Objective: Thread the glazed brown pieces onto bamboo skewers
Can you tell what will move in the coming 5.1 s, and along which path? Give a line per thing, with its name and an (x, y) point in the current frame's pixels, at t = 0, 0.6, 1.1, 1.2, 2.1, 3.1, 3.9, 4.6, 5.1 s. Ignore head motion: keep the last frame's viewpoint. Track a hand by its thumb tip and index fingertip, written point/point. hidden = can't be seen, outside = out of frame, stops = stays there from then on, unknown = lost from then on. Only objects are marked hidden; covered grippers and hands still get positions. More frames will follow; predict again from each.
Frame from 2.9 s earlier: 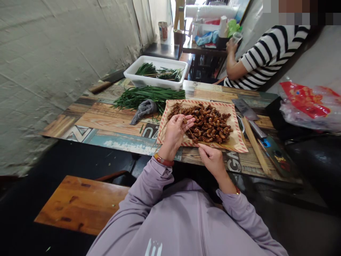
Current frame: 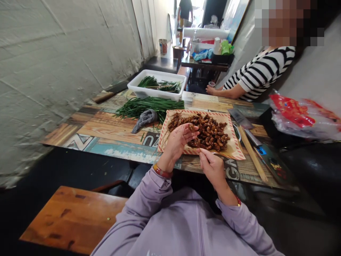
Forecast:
bamboo skewer: (198, 146) (194, 146) (196, 147) (196, 147) (197, 148) (198, 147) (199, 149) (203, 147) (206, 149)
left hand: (186, 125)/(191, 125) (187, 127)/(188, 123) (191, 129)/(190, 125) (191, 129)/(191, 126) (191, 131)/(192, 128) (186, 127)/(190, 125) (195, 128)/(194, 127) (184, 124)/(184, 122) (186, 127)/(188, 127)
right hand: (201, 153)/(196, 149) (198, 153)/(193, 149) (199, 153)/(193, 149) (199, 153)/(193, 149) (199, 153)/(194, 149) (200, 151)/(195, 149) (200, 152)/(195, 149) (206, 151)/(200, 147) (208, 151)/(203, 146)

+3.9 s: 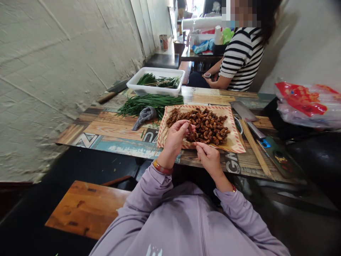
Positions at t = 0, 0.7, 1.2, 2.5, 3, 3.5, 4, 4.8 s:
bamboo skewer: (196, 144) (201, 142) (204, 144) stops
glazed brown piece: hidden hidden hidden hidden hidden hidden (188, 114) (186, 130)
left hand: (190, 123)/(190, 123) (179, 120)/(180, 117) (183, 123)/(185, 123) (187, 123)/(190, 122) (174, 117)/(176, 116) (183, 120)/(185, 118) (185, 118)/(185, 119) (188, 133)/(188, 130)
right hand: (198, 147)/(193, 144) (203, 145)/(198, 142) (205, 145)/(201, 141) (205, 146)/(199, 143) (206, 146)/(200, 143) (203, 145)/(199, 142) (204, 145)/(199, 142) (205, 149)/(200, 144)

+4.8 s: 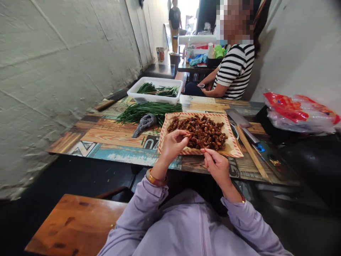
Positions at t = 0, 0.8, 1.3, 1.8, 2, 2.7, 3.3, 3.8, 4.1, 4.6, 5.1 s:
bamboo skewer: (204, 152) (206, 151) (204, 152) (200, 150) (200, 150) (200, 150) (200, 150) (198, 148) (197, 148) (195, 148) (194, 149)
glazed brown piece: (188, 137) (196, 134) (187, 130) (187, 131) (188, 131) (187, 131) (188, 131) (187, 130) (186, 130) stops
left hand: (190, 139)/(189, 136) (195, 134)/(194, 132) (188, 127)/(189, 128) (187, 128)/(187, 129) (187, 128)/(187, 129) (188, 129)/(188, 130) (190, 130)/(190, 130) (185, 127)/(191, 128) (185, 128)/(188, 129) (184, 128)/(184, 129) (184, 128)/(184, 129)

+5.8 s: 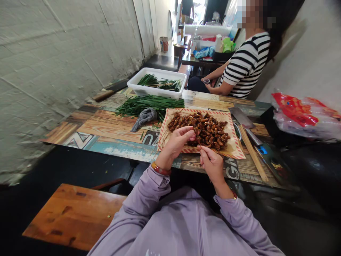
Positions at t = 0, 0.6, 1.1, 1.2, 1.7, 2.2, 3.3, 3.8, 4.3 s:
bamboo skewer: (199, 146) (200, 145) (200, 146) (199, 145) (197, 146) (198, 146) (193, 144) stops
glazed brown piece: (194, 132) (199, 137) (200, 140) (198, 139) hidden hidden hidden hidden hidden
left hand: (195, 132)/(195, 130) (202, 133)/(197, 139) (202, 137)/(200, 139) (199, 133)/(199, 133) (194, 126)/(195, 131) (196, 128)/(198, 131) (188, 121)/(190, 117) (188, 122)/(191, 120) (186, 122)/(187, 121)

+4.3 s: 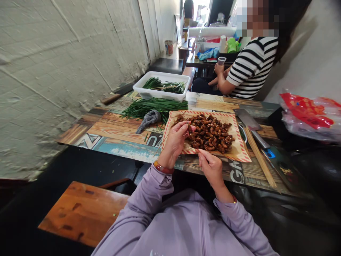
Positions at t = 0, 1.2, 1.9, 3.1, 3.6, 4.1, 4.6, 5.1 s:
bamboo skewer: (195, 146) (196, 147) (196, 147) (198, 147) stops
left hand: (189, 125)/(190, 123) (191, 126)/(192, 125) (192, 127)/(193, 126) (187, 122)/(190, 121) (202, 134)/(201, 134) (202, 136)/(200, 135) (199, 126)/(199, 130) (198, 128)/(200, 131)

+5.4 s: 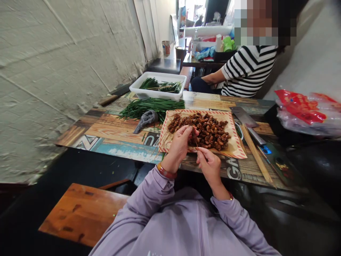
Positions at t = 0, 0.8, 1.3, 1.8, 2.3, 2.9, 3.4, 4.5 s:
bamboo skewer: (196, 146) (192, 147) (196, 146) (181, 135) (172, 134) hidden hidden hidden
left hand: (193, 127)/(195, 130) (185, 122)/(188, 121) (160, 127)/(160, 121) (160, 136)/(161, 131) (147, 123)/(147, 117) (151, 121)/(148, 123) unknown
right hand: (199, 152)/(195, 150) (196, 153)/(193, 151) (198, 153)/(196, 148) (181, 139)/(178, 135) (172, 139)/(170, 133) (217, 148)/(212, 142) (255, 143)/(254, 141) (254, 132)/(252, 132)

